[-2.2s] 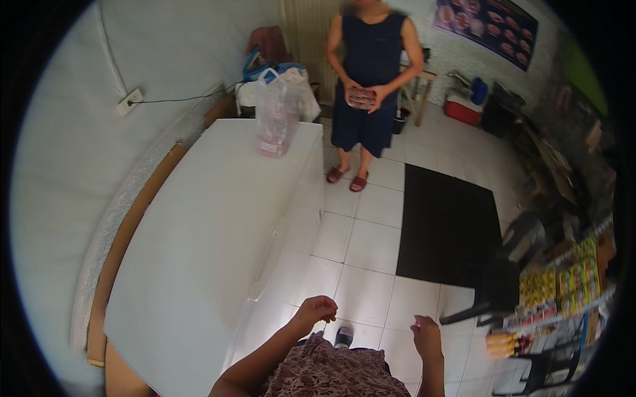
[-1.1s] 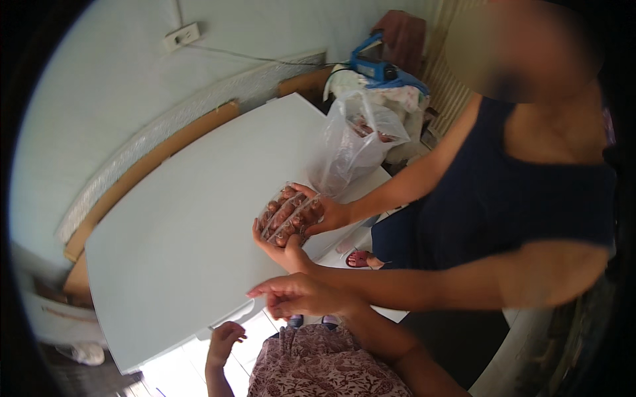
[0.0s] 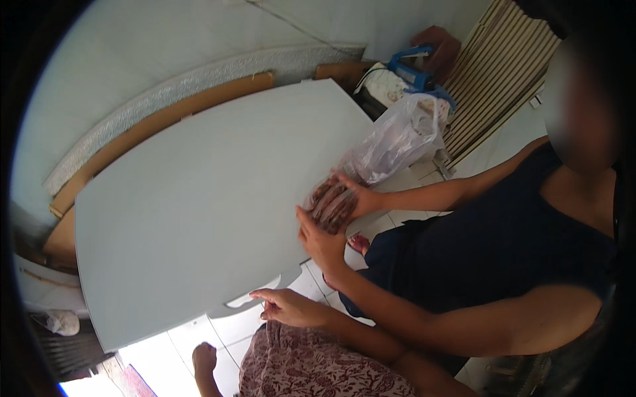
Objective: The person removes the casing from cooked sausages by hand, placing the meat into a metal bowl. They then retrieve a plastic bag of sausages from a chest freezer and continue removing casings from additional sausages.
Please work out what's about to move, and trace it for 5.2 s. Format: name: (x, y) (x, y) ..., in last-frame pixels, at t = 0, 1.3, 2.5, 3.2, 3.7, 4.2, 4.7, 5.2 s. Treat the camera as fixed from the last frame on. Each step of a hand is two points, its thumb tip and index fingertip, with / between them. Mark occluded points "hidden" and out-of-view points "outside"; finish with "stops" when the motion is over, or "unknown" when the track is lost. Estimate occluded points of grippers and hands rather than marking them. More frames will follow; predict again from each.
white chest freezer lid: (219, 198) (219, 198) (219, 198) (219, 198) (219, 198) (234, 199) (237, 193) (229, 199)
left hand: (213, 349)/(211, 350) (221, 335)/(226, 333) (213, 333)/(217, 331) (215, 344)/(219, 342) (215, 339)/(219, 336) (236, 320)/(239, 317) (238, 300)/(239, 307) (239, 303)/(240, 312)

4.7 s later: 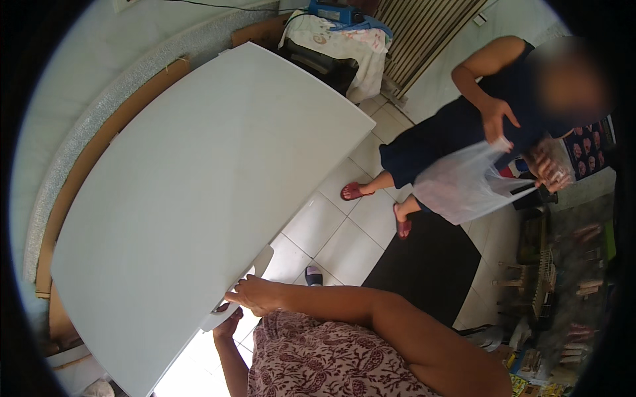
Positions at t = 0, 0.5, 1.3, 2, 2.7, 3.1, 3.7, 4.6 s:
white chest freezer lid: (189, 194) (173, 206) (73, 184) (112, 119) (114, 108) hidden hidden (120, 378)
rectangular plastic container with twine and casings: hidden hidden (169, 261) (169, 261) (178, 253) (169, 248) (205, 382) outside
left hand: (228, 303)/(233, 309) (231, 306)/(235, 314) (159, 327)/(159, 320) (212, 345)/(211, 338) (189, 273)/(184, 274) (175, 270)/(175, 272) (223, 382)/(219, 378) outside
right hand: (254, 303)/(230, 295) (257, 305)/(234, 294) (117, 62)/(139, 17) outside outside unknown

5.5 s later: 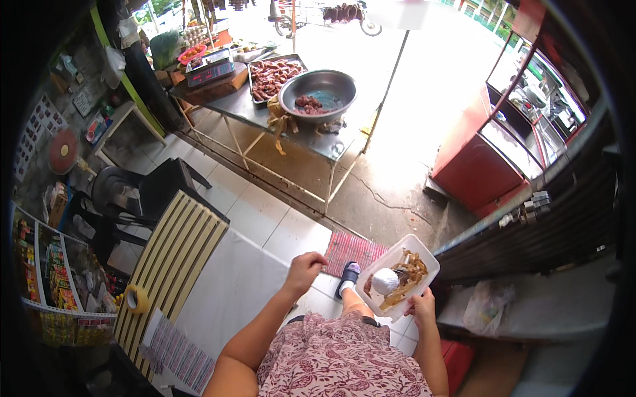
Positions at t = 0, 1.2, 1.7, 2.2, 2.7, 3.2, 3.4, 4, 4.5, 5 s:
rectangular plastic container with twine and casings: (397, 277) (355, 80) stops
large metal bowl: (317, 95) (317, 95) (323, 97) (350, 128) (346, 146) (332, 130) (323, 111) (320, 105) stops
dried yellow sausage casing: (277, 117) (277, 117) (277, 134) (292, 115) (291, 113) (281, 114) (279, 113) (274, 108) (277, 39) (276, 48)
left hand: (317, 266)/(324, 265) (275, 126)/(275, 125) (275, 116)/(274, 115) (291, 119)/(288, 100) (286, 107)/(288, 103) (271, 114)/(279, 105) (266, 113)/(274, 101) (264, 120)/(269, 105) (272, 61)/(269, 53) (277, 60)/(279, 62)
right hand: (410, 299)/(414, 284) (387, 115)/(391, 110) (365, 110)/(372, 100) (376, 148)/(379, 149) (346, 169)/(350, 170) (348, 138)/(357, 139) (342, 113)/(352, 103) (283, 83)/(282, 81) (284, 16)/(284, 15) outside

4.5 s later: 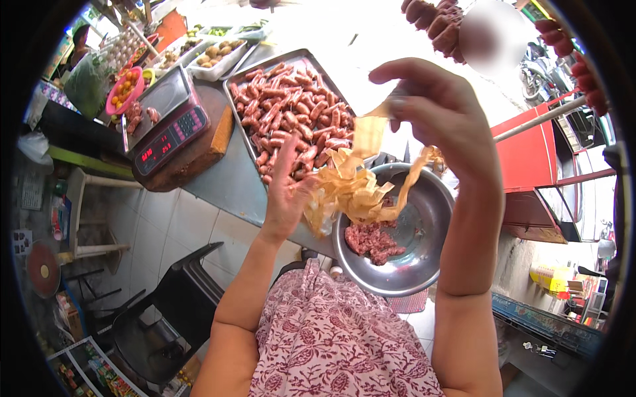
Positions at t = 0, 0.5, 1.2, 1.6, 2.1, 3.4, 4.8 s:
dried yellow sausage casing: (353, 184) (337, 187) (322, 197) (389, 175) (346, 183) (333, 190) (313, 188)
left hand: (316, 184)/(295, 145) (318, 158)/(321, 157) (275, 123)/(282, 95) (363, 151)/(334, 106) (337, 214)/(343, 217) (314, 189)/(318, 189) (335, 209)/(338, 202)

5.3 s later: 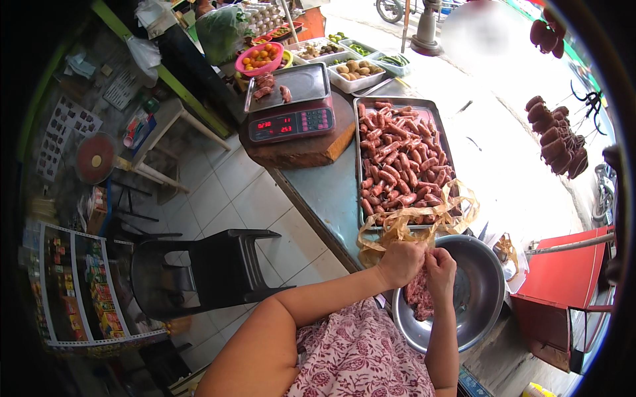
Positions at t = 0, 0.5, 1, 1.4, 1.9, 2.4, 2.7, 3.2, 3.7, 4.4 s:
dried yellow sausage casing: (409, 226) (421, 233) (427, 232) (425, 232) (412, 233) (414, 234) (407, 230) (399, 230) (407, 232) (414, 229)
small metal funnel: hidden hidden hidden hidden hidden hidden (491, 253) (491, 253) (499, 259) (505, 269)
left hand: (423, 255)/(421, 252) (411, 249)/(409, 250) (410, 259)/(410, 260) (411, 267)/(412, 267) (419, 264)/(415, 267) (375, 250)/(374, 250) (327, 225)/(322, 224) (330, 257)/(328, 257) (353, 255)/(353, 256) (375, 254)/(375, 250)
right hand: (429, 254)/(426, 256) (429, 260)/(427, 263) (415, 267)/(415, 268) (413, 271)/(417, 273) (422, 266)/(425, 269) (468, 264)/(468, 261) (500, 264)/(498, 260) (500, 259)/(499, 251) (504, 255)/(505, 254) (510, 266)/(510, 259)

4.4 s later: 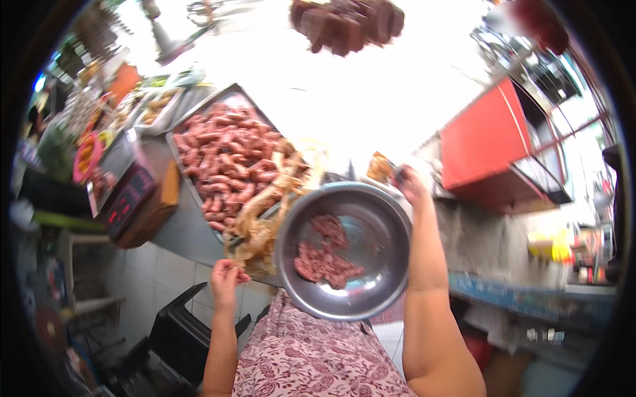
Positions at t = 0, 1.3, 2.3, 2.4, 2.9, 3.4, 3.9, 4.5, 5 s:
dried yellow sausage casing: (260, 218) (260, 224) (254, 230) (256, 229) (258, 236) (262, 223) (263, 220) (263, 228) (250, 235)
small metal funnel: (400, 177) (313, 253) (315, 261) (319, 260) (312, 266) (282, 258) (282, 252) (311, 261) (332, 260)
left hand: (241, 267)/(239, 264) (282, 251)/(287, 247) (294, 272)/(296, 254) (297, 276)/(299, 263) (298, 285)/(303, 269) (281, 267)/(282, 259) (285, 260)/(286, 249) (325, 277)/(319, 250) (343, 289)/(339, 245)
right hand: (404, 170)/(400, 164) (309, 251)/(314, 246) (313, 253)/(315, 247) (314, 254)/(315, 246) (304, 269)/(303, 263) (322, 268)/(328, 251) (344, 279)/(350, 271) (340, 266)/(340, 251) (341, 263)/(350, 255)

